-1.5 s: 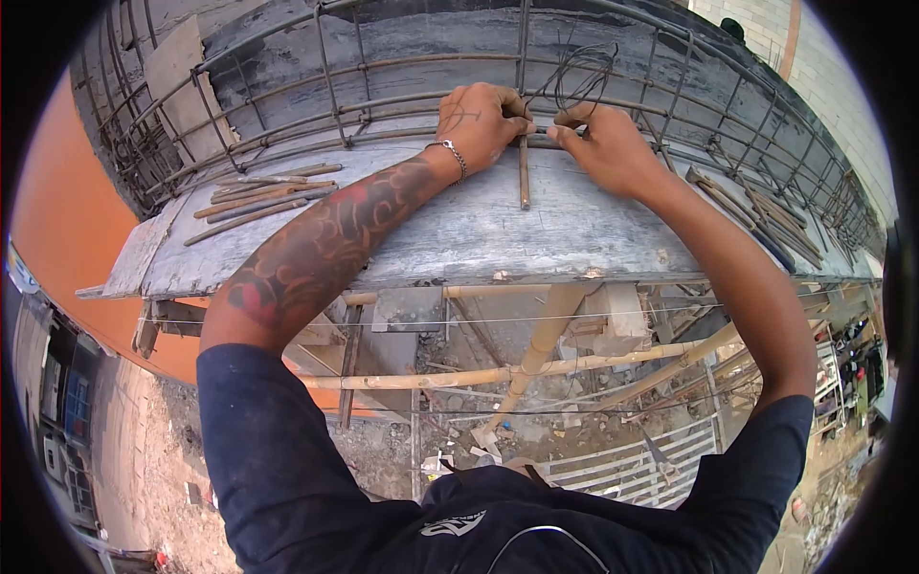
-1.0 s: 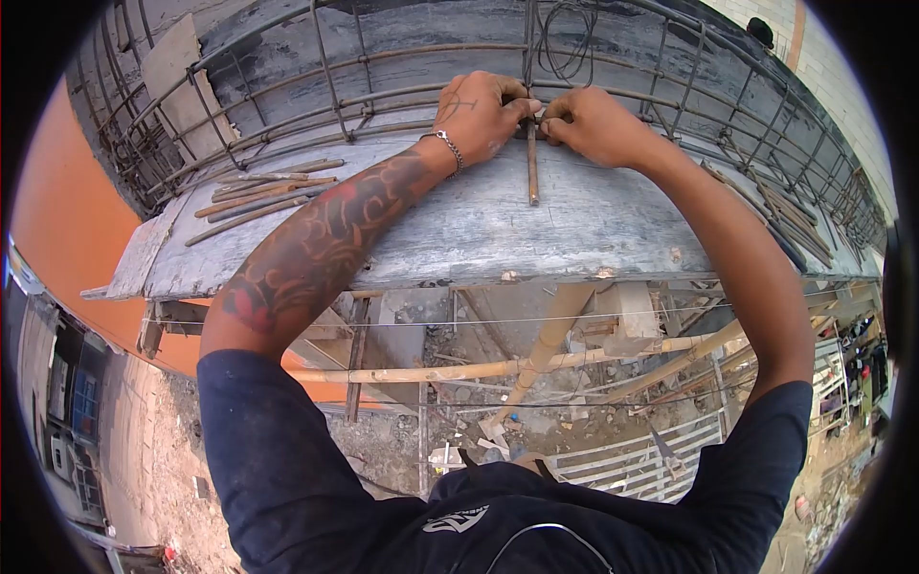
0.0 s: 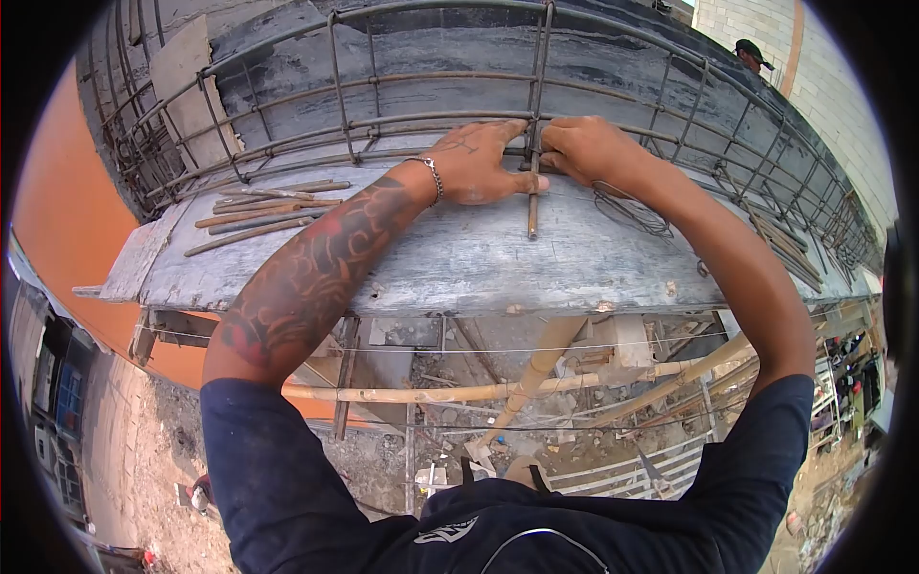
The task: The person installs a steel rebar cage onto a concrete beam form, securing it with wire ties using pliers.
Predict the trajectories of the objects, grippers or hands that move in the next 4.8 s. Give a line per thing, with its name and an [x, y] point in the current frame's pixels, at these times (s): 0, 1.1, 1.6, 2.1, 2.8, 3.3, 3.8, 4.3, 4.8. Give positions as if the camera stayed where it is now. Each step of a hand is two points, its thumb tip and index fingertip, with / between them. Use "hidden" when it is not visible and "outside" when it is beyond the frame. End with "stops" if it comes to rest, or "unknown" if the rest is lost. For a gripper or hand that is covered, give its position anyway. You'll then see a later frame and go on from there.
coil of thin tie wire: [632, 208] [645, 183] stops
short rusty rebar piece: [533, 198] [526, 190] [522, 186] [526, 189] [523, 187] [514, 187] [542, 190] hidden hidden
short gray rebar piece: hidden [596, 165] [725, 188] [794, 228] [802, 235] hidden hidden hidden hidden
left hand: [547, 181]/[512, 124] [549, 188]/[533, 136] [555, 172]/[535, 133] [562, 173]/[549, 141] [564, 175]/[537, 128] [513, 161]/[521, 121] [521, 161]/[529, 127] unknown
right hand: [546, 159]/[555, 150] [641, 179]/[638, 164] [776, 208]/[774, 198] [815, 253]/[815, 246] [800, 229]/[803, 223] [620, 248]/[636, 240] [533, 197]/[555, 207] unknown

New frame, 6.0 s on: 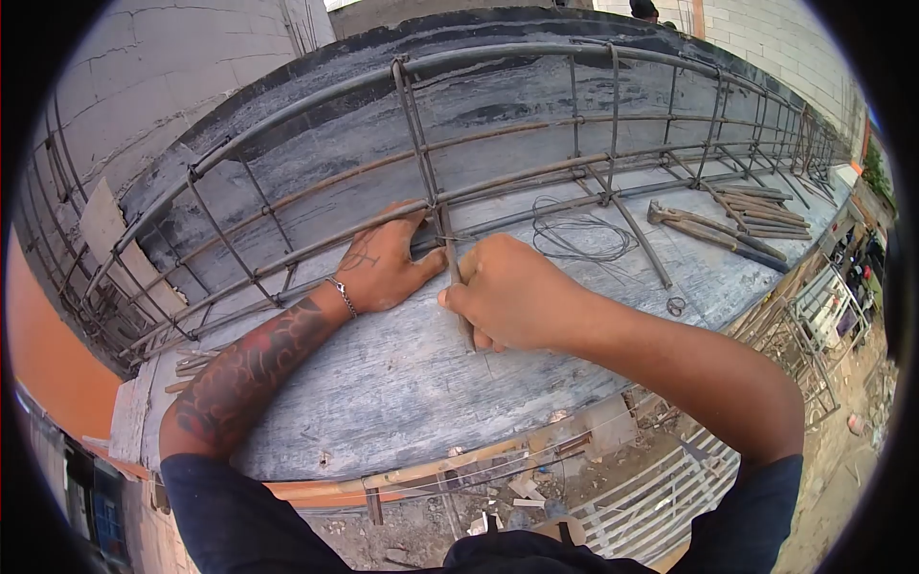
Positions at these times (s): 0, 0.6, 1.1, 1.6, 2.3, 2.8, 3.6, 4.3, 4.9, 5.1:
coil of thin tie wire: [582, 232] [582, 232] [582, 232] [582, 232] [582, 232] [582, 232] [582, 232] [564, 210] [549, 208] [545, 206]
long-handled steel pliers: [714, 235] [714, 235] [714, 235] [705, 227] [721, 115] [536, 205] [527, 201] [521, 202] [534, 213] [525, 210]
left hand: [440, 256]/[421, 217] [436, 252]/[438, 211] [470, 271]/[441, 212] [462, 276]/[434, 210] [465, 280]/[434, 215] [462, 282]/[426, 218] [461, 285]/[426, 222] [462, 285]/[428, 219] [461, 286]/[433, 214] [462, 284]/[433, 210]
right hand: [445, 300]/[474, 319] [475, 303]/[514, 302] [663, 232]/[678, 223] [734, 251]/[741, 240] [733, 202]/[755, 201] [584, 242]/[613, 204] [545, 194]/[557, 150] [572, 192]/[556, 159] [620, 238]/[589, 185] [596, 187]/[561, 155]

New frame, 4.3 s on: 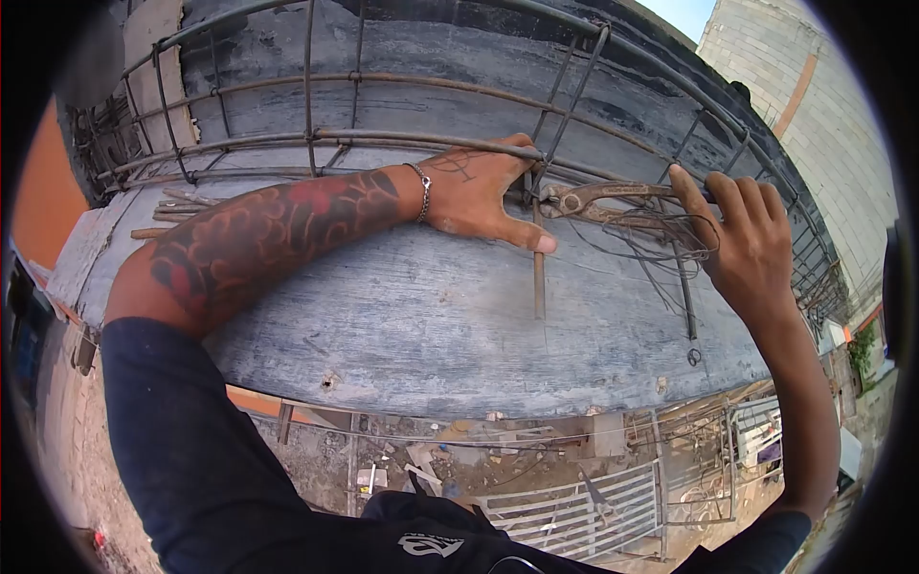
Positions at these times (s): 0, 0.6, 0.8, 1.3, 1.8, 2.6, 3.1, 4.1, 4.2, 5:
coil of thin tie wire: [666, 237] [647, 226] [657, 225] [675, 194] [655, 156] [643, 200] [647, 206] [638, 220] [639, 225] [628, 204]
long-handled steel pliers: [620, 207] [625, 223] [631, 223] [634, 240] [636, 214] [619, 229] [623, 224] [621, 223] [626, 226] [622, 235]
left hand: [545, 252]/[519, 172] [547, 253]/[526, 170] [547, 251]/[528, 166] [543, 258]/[526, 168] [514, 248]/[521, 166] [525, 218]/[530, 171] stops
right hand: [680, 227]/[689, 196] [693, 283]/[692, 229] [703, 235]/[699, 197] [681, 241]/[707, 293] [706, 255]/[708, 206] [665, 274]/[690, 293] [683, 295]/[721, 297] [686, 222]/[724, 251] [687, 217]/[724, 259] [684, 238]/[711, 297]

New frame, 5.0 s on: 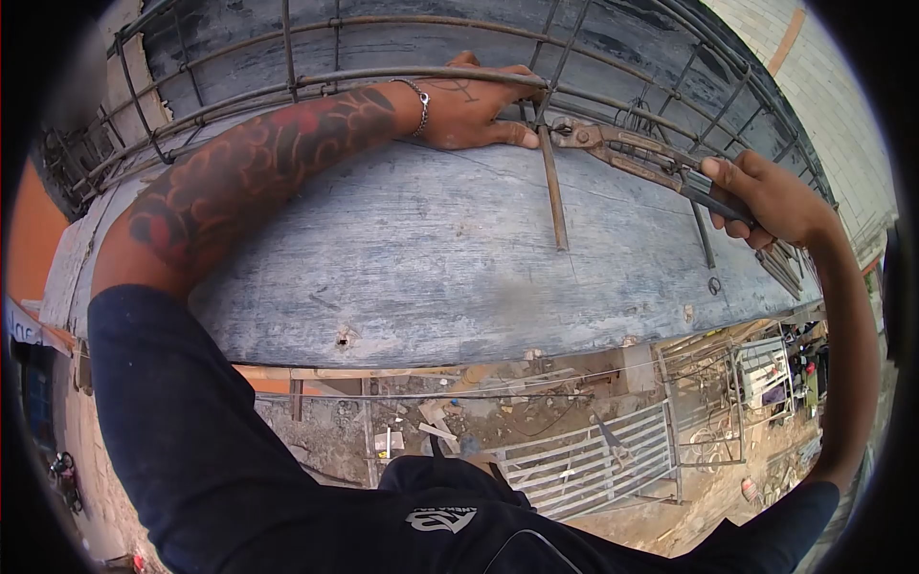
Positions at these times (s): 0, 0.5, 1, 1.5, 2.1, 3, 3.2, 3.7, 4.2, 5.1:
coil of thin tie wire: [639, 129] [637, 139] [636, 143] [649, 141] [650, 137] [656, 129] [661, 112] [669, 132] stops
long-handled steel pliers: [639, 158] [637, 145] [640, 143] [644, 142] [641, 141] [634, 138] [634, 138] [632, 176] [624, 158] [630, 150]
right hand: [700, 162]/[730, 223] [710, 183]/[721, 130] [703, 140]/[734, 191] [715, 165]/[712, 139] [690, 162]/[697, 129] [614, 91]/[628, 110] [625, 86]/[636, 90] [672, 209]/[689, 182] [666, 186]/[686, 178] [681, 173]/[705, 154]

